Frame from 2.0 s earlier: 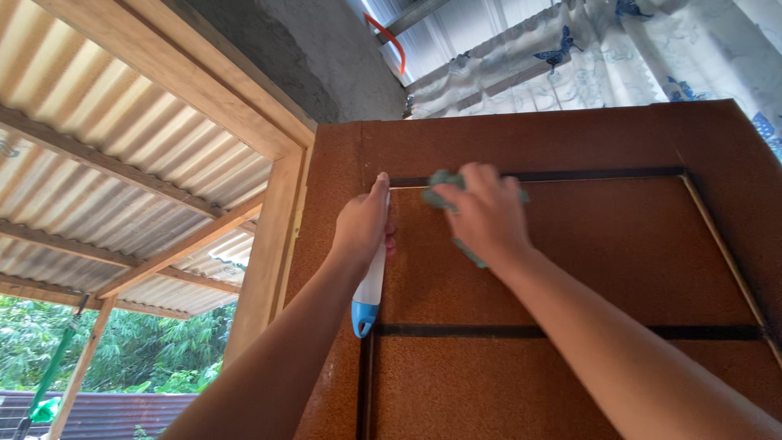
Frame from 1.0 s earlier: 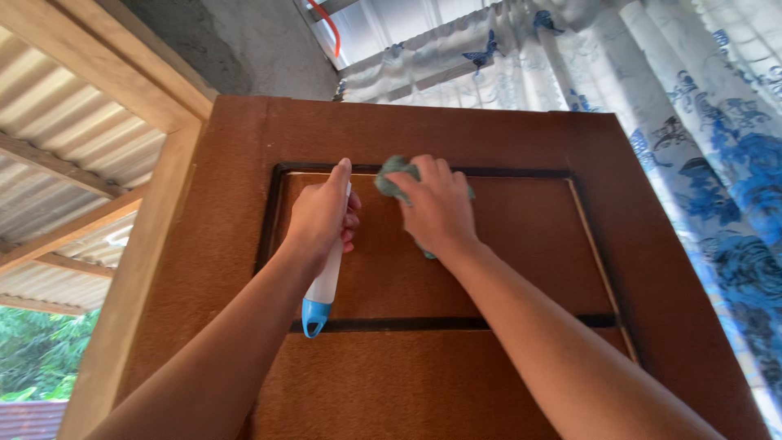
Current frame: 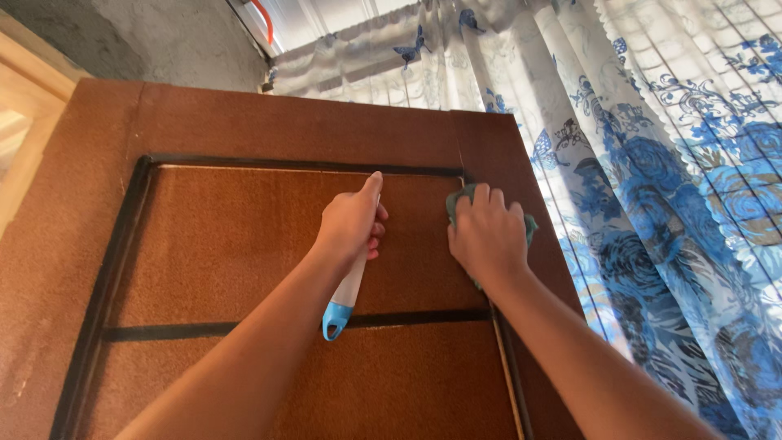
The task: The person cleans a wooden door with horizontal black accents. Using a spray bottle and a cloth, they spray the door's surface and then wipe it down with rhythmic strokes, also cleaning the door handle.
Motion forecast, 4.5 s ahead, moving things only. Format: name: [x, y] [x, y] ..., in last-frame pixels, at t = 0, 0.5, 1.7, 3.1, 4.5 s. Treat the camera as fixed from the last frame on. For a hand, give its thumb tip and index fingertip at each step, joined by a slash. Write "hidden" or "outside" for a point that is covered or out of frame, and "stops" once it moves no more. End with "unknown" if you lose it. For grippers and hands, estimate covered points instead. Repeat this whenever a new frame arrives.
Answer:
white spray bottle with blue end: [352, 271] [366, 305] [149, 356] outside outside
green cleaning cloth: [479, 215] [474, 243] [456, 252] [501, 345] outside
left hand: [376, 176]/[383, 219] [390, 206]/[397, 249] [136, 229]/[166, 278] [245, 356]/[275, 407] [323, 407]/outside
right hand: [456, 228]/[472, 217] [457, 255]/[462, 236] [440, 254]/[450, 237] [485, 358]/[488, 333] outside

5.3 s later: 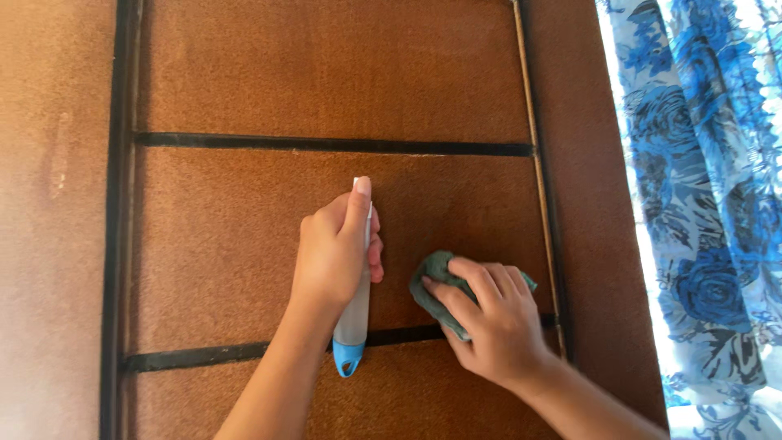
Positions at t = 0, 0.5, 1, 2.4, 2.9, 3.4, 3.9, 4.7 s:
white spray bottle with blue end: [359, 284] [342, 290] [179, 351] outside outside outside outside [193, 365]
green cleaning cloth: [450, 286] [428, 204] [443, 207] [102, 320] [120, 263] [84, 249] [154, 211] [502, 216]
left hand: [363, 175]/[375, 232] [344, 184]/[357, 239] [166, 232]/[200, 281] outside/[12, 308] outside/[30, 298] outside/[18, 289] outside/[17, 299] [153, 253]/[207, 298]
right hand: [443, 311]/[435, 281] [431, 224]/[421, 198] [429, 214]/[433, 191] [61, 370]/[39, 345] [99, 294]/[74, 283] [72, 287]/[47, 258] [133, 230]/[119, 197] [484, 219]/[498, 198]

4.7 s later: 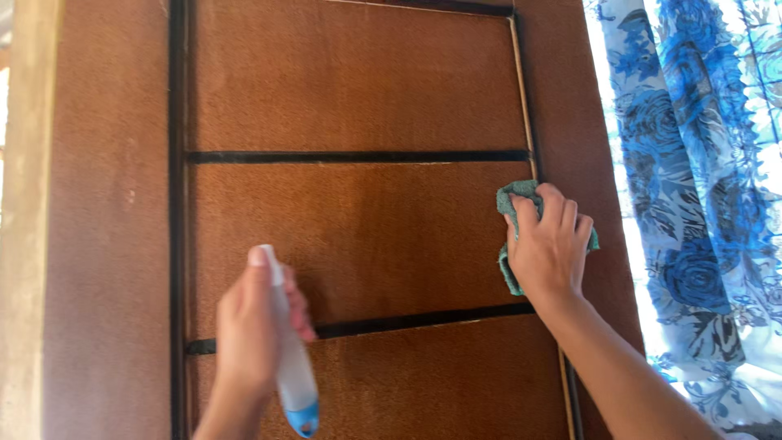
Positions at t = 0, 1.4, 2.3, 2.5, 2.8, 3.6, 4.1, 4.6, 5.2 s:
white spray bottle with blue end: [288, 342] outside outside outside outside outside outside outside outside
green cleaning cloth: [525, 218] [571, 431] [537, 352] [502, 349] [291, 378] [206, 406] outside outside outside
left hand: [255, 253]/[292, 290] [314, 402]/[344, 431] outside outside outside outside outside outside outside
right hand: [509, 220]/[522, 203] [559, 435]/[572, 416] [525, 348]/[540, 335] [486, 340]/[503, 332] [277, 399]/[273, 366] outside/[171, 426] outside outside outside

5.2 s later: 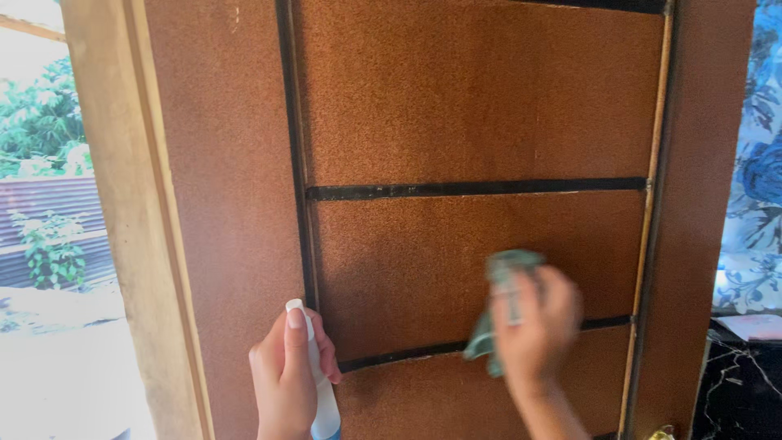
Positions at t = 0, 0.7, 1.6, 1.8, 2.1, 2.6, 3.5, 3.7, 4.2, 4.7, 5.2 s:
white spray bottle with blue end: [316, 376] [300, 353] [416, 355] [439, 361] [447, 358] [402, 410] outside outside outside outside outside
green cleaning cloth: [508, 291] [369, 305] [474, 319] [569, 338] [650, 331] [543, 345] [362, 418] outside [385, 382] [451, 404] outside
left hand: [292, 310]/[324, 336] [252, 285]/[297, 305] [389, 292]/[413, 316] [412, 300]/[436, 323] [417, 302]/[440, 322] [375, 346]/[398, 369] [287, 401]/[305, 434] [293, 419]/outside [314, 422]/outside [373, 409]/outside [433, 394]/[443, 430]
right hand: [496, 294]/[510, 273] [356, 320]/[339, 287] [468, 347]/[462, 318] [553, 355]/[557, 336] [638, 338]/[644, 320] [525, 351]/[531, 334] outside/[341, 429] outside [380, 413]/[359, 394] [450, 429]/[430, 423] outside

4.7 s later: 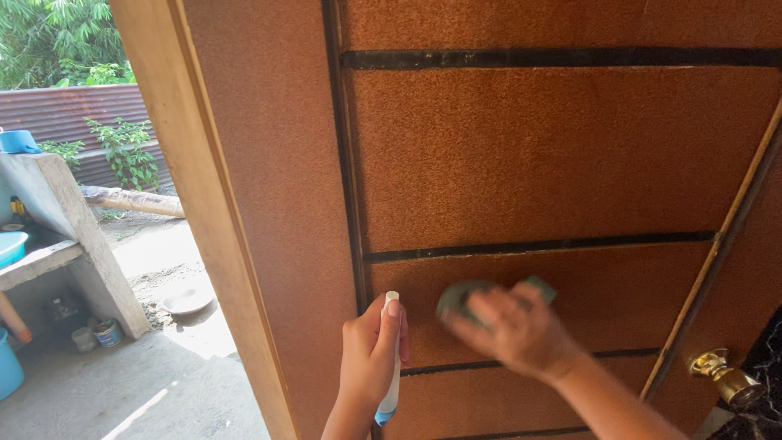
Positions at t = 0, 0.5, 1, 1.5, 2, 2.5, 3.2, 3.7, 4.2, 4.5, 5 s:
white spray bottle with blue end: [395, 364] [458, 354] [503, 345] [562, 353] [613, 359] [533, 363] [492, 354] [544, 357] [561, 358] [566, 358] [591, 341]
green cleaning cloth: [474, 303] [516, 349] [612, 233] [644, 346] [706, 313] [621, 259] [665, 235] [647, 332] [693, 319] [696, 334] outside
left hand: [393, 297]/[402, 330] [454, 289]/[462, 323] [507, 290]/[507, 319] [554, 321]/[557, 368] [628, 338]/[616, 379] [546, 341]/[542, 376] [502, 335]/[506, 374] [559, 335]/[557, 372] [572, 338]/[574, 373] [578, 340]/[580, 373] [605, 325]/[603, 360]
right hand: [470, 325]/[450, 317] [511, 375]/[495, 369] [587, 248]/[583, 232] [643, 376]/[616, 359] [695, 340]/[678, 316] [608, 290]/[615, 257] [645, 245]/[641, 230] [653, 355]/[627, 349] [678, 338]/[689, 305] [680, 351]/[698, 317] outside

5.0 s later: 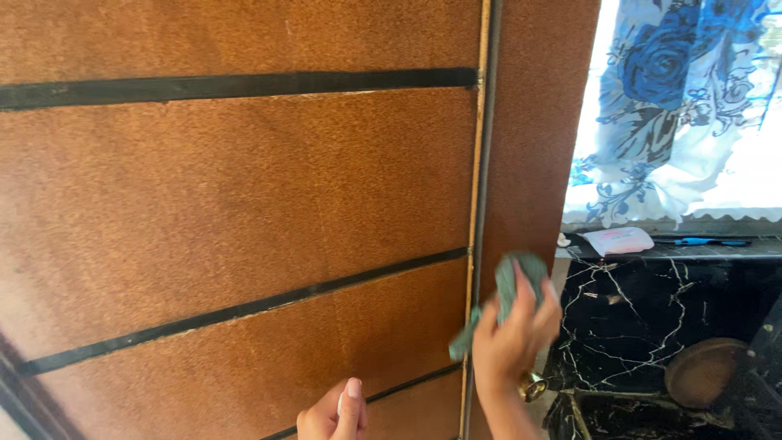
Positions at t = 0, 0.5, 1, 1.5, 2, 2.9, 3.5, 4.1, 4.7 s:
white spray bottle with blue end: [341, 405] [352, 409] [430, 349] [451, 287] [425, 254] [487, 328] [503, 364] [469, 379] [481, 387]
green cleaning cloth: [513, 286] [550, 303] [567, 135] [558, 238] [522, 253] [565, 346] [571, 425] [568, 381] [570, 396]
left hand: [353, 381]/[357, 422] [363, 387]/[369, 424] [447, 334]/[445, 369] [474, 265]/[468, 313] [444, 223]/[446, 280] [503, 304]/[500, 357] [515, 339]/[512, 390] [480, 355]/[480, 404] [496, 367]/[492, 413]
right hand: [496, 296]/[520, 267] [547, 295]/[571, 284] [547, 158]/[559, 118] [550, 233]/[578, 205] [530, 277]/[509, 254] [558, 362]/[552, 335] [570, 386]/[555, 367] [531, 414]/[501, 403] [523, 432]/[512, 423]

